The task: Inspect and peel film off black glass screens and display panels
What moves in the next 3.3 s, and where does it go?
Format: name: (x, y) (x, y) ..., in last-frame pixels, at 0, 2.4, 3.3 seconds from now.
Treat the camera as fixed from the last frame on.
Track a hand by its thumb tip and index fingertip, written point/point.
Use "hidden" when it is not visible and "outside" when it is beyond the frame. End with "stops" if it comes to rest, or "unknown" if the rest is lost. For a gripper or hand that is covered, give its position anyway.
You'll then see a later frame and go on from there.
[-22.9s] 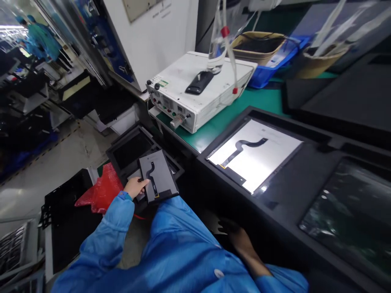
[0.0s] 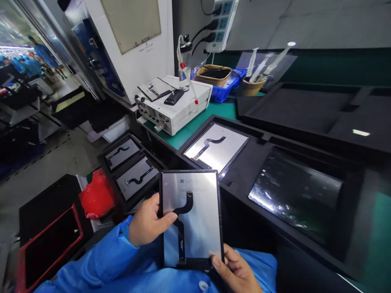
display panel with black glass front, silver back and flex cable: (191, 220) (182, 219) (187, 223)
left hand: (175, 216)/(177, 202) (145, 186)/(148, 183) (132, 174)/(128, 174)
right hand: (213, 255)/(205, 256) (189, 229)/(188, 218) (195, 231)/(192, 221)

